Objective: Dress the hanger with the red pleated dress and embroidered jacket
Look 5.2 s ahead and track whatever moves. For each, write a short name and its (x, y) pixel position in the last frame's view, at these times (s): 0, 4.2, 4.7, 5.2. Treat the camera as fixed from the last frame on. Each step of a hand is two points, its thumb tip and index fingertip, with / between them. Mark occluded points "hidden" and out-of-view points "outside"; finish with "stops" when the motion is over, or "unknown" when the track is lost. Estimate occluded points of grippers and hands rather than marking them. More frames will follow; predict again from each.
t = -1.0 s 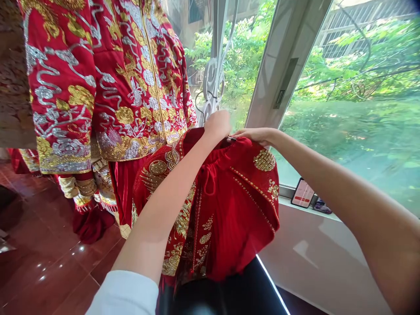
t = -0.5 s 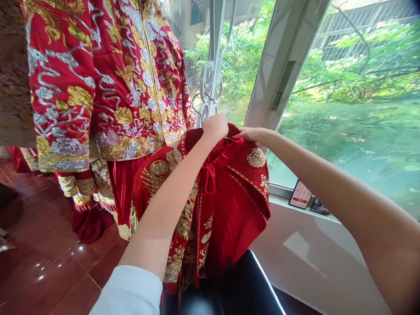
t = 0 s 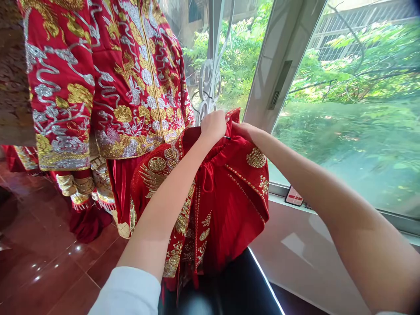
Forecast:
red jacket with gold phoenix embroidery: (163, 177) (216, 195) (223, 196) (223, 195)
left hand: (226, 119)/(222, 121) (172, 151)/(161, 145) (168, 157)/(165, 150) (168, 157)/(162, 149)
right hand: (235, 117)/(236, 126) (255, 155)/(261, 140) (297, 170)/(305, 190) (291, 218)/(284, 209)

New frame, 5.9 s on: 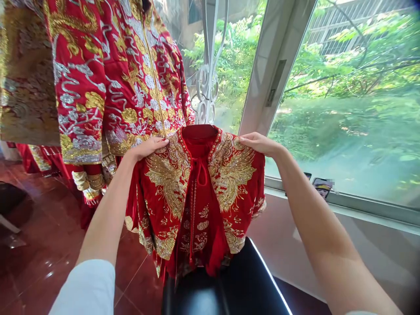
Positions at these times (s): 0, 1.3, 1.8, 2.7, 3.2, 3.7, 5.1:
red jacket with gold phoenix embroidery: (217, 184) (212, 180) (204, 181) (204, 185) (203, 183) stops
left hand: (171, 143)/(173, 147) (206, 225)/(207, 232) (196, 221)/(198, 214) (187, 265)/(182, 264) (195, 271)/(191, 274) (201, 261)/(194, 253) (201, 264)/(199, 263)
right hand: (235, 143)/(235, 151) (215, 242)/(209, 225) (199, 216)/(208, 198) (214, 267)/(213, 260) (206, 269)/(208, 256) (207, 265)/(207, 258) (206, 260)/(207, 260)

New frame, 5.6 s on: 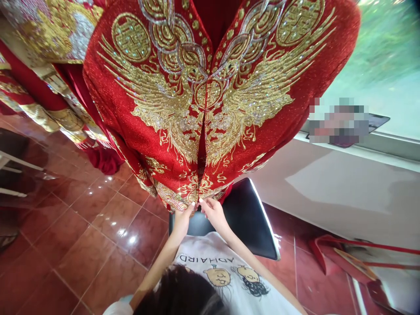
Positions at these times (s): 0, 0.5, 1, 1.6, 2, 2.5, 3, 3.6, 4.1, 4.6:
red jacket with gold phoenix embroidery: (209, 114) (208, 113) (208, 112) (209, 113) (208, 114) (208, 114) (207, 115) (205, 121) (201, 126) (200, 118)
right hand: (199, 199)/(201, 208) (200, 203)/(200, 210) (200, 204)/(203, 210) (203, 203)/(207, 205) (204, 200)/(207, 201) (197, 202)/(201, 212) (197, 195)/(198, 201) (197, 179)/(195, 186) (200, 101)/(198, 92) (314, 12)/(308, 2)

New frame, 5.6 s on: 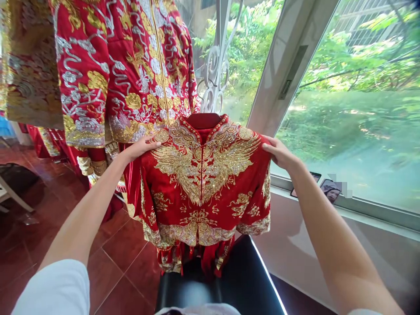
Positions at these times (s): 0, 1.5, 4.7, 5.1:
red pleated dress: (200, 260) (200, 260) (201, 205) (202, 206)
right hand: (261, 140)/(253, 142) (202, 164)/(200, 175) (210, 160)/(197, 151) (202, 164)/(198, 163)

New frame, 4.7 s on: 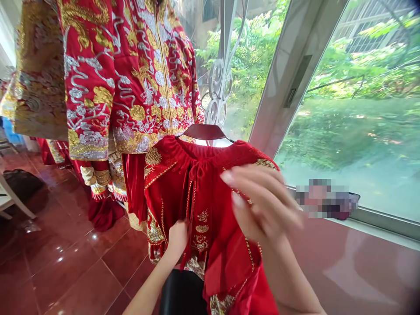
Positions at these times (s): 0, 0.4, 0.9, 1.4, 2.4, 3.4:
red pleated dress: (207, 219) (209, 234) (213, 228) (214, 243) (212, 252) (206, 242)
left hand: (186, 228)/(188, 231) (198, 212)/(200, 213) (188, 225)/(184, 222) (193, 195)/(185, 199) (183, 169)/(174, 168) (148, 172)/(146, 175)
right hand: (219, 178)/(205, 169) (208, 177)/(204, 176) (232, 267)/(233, 262) (197, 199)/(195, 199) (232, 216)/(233, 216) unknown

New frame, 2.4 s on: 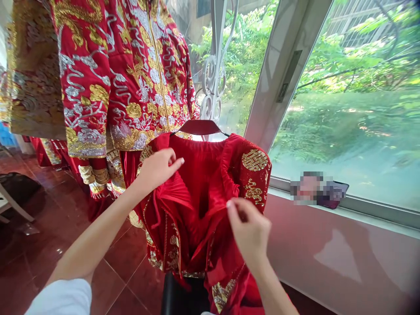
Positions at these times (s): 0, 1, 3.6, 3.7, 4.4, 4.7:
red pleated dress: (203, 223) (204, 223) (206, 222) (207, 220) (200, 213) (203, 216)
left hand: (180, 163)/(171, 163) (146, 168)/(145, 171) (139, 122)/(140, 127) (147, 126)/(149, 128) (119, 106)/(125, 106) (146, 124)/(151, 118)

